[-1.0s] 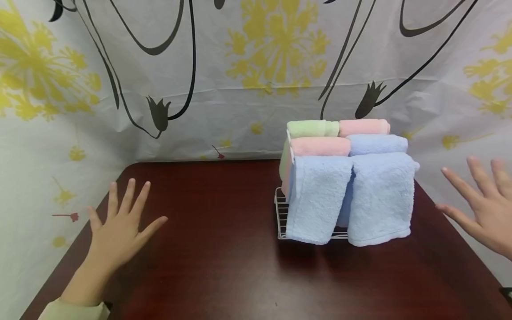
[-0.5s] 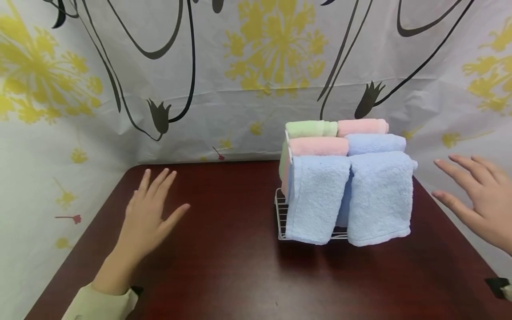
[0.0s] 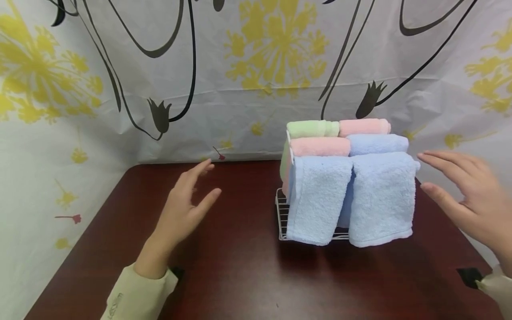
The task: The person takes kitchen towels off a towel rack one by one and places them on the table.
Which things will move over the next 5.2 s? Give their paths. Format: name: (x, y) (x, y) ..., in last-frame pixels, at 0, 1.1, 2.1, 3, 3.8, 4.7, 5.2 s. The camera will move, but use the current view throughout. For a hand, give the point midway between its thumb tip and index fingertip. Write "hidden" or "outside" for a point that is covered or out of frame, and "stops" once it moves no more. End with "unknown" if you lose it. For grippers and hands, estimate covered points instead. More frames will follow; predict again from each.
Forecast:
light blue towel: (319, 198) (319, 198) (322, 200) (321, 194) (308, 160) (270, 128) (239, 137)
left hand: (220, 176) (292, 177) (315, 168) (317, 160) (286, 130) (230, 111) (210, 115)
right hand: (425, 168) (412, 168) stops

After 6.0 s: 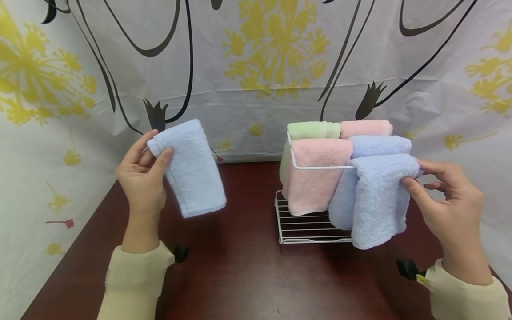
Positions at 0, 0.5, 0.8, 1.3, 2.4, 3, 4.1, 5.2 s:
light blue towel: (192, 168) (179, 190) (179, 195) (181, 197) (183, 199) (184, 203) stops
left hand: (168, 138) (166, 159) (173, 164) (175, 168) (183, 172) (186, 177) (189, 169) (302, 192)

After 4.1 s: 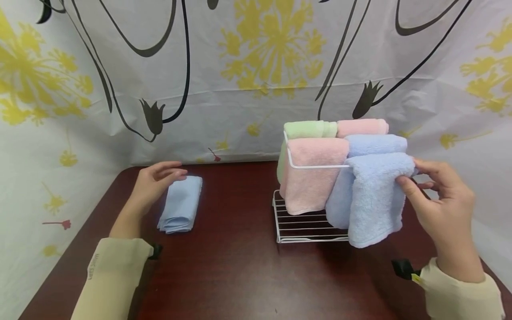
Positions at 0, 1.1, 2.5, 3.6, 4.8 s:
light blue towel: (378, 197) (378, 197) (378, 197) (372, 196) (357, 198)
left hand: (186, 168) (298, 192) (375, 173) (368, 172) (350, 174)

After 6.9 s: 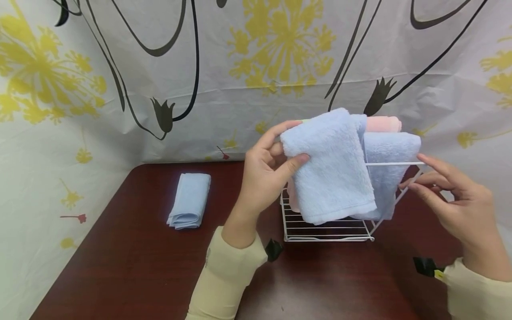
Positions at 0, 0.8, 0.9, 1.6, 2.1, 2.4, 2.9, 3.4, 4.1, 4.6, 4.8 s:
light blue towel: (332, 165) (306, 137) (302, 135) (278, 133) (248, 138) (243, 156) (233, 177) (231, 192) (225, 198) stops
left hand: (308, 141) (269, 125) (265, 124) (235, 128) (215, 125) (218, 137) (221, 158) (219, 167) (220, 174) stops

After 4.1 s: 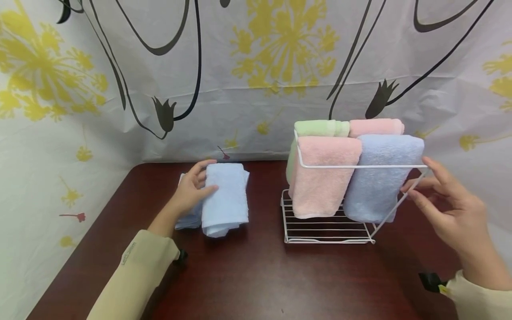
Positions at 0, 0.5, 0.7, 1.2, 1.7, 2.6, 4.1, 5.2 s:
light blue towel: (226, 198) (222, 197) (222, 199) (223, 199) (223, 199) (223, 199) (237, 189) (237, 189)
left hand: (221, 174) (220, 173) (220, 174) (221, 175) (217, 178) (218, 180) (296, 132) (332, 150)

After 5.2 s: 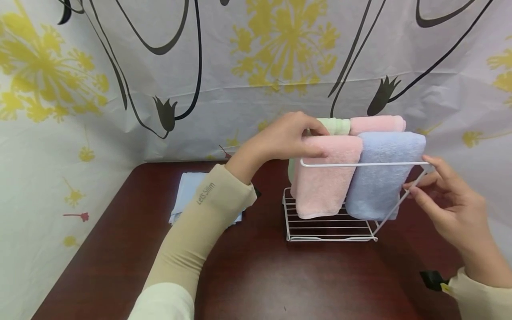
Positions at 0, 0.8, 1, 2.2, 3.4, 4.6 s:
pink towel: (326, 175) (325, 173) (325, 172) (326, 143) (298, 108) (249, 152)
left hand: (333, 148) (334, 143) (335, 142) (311, 110) (259, 94) (229, 122)

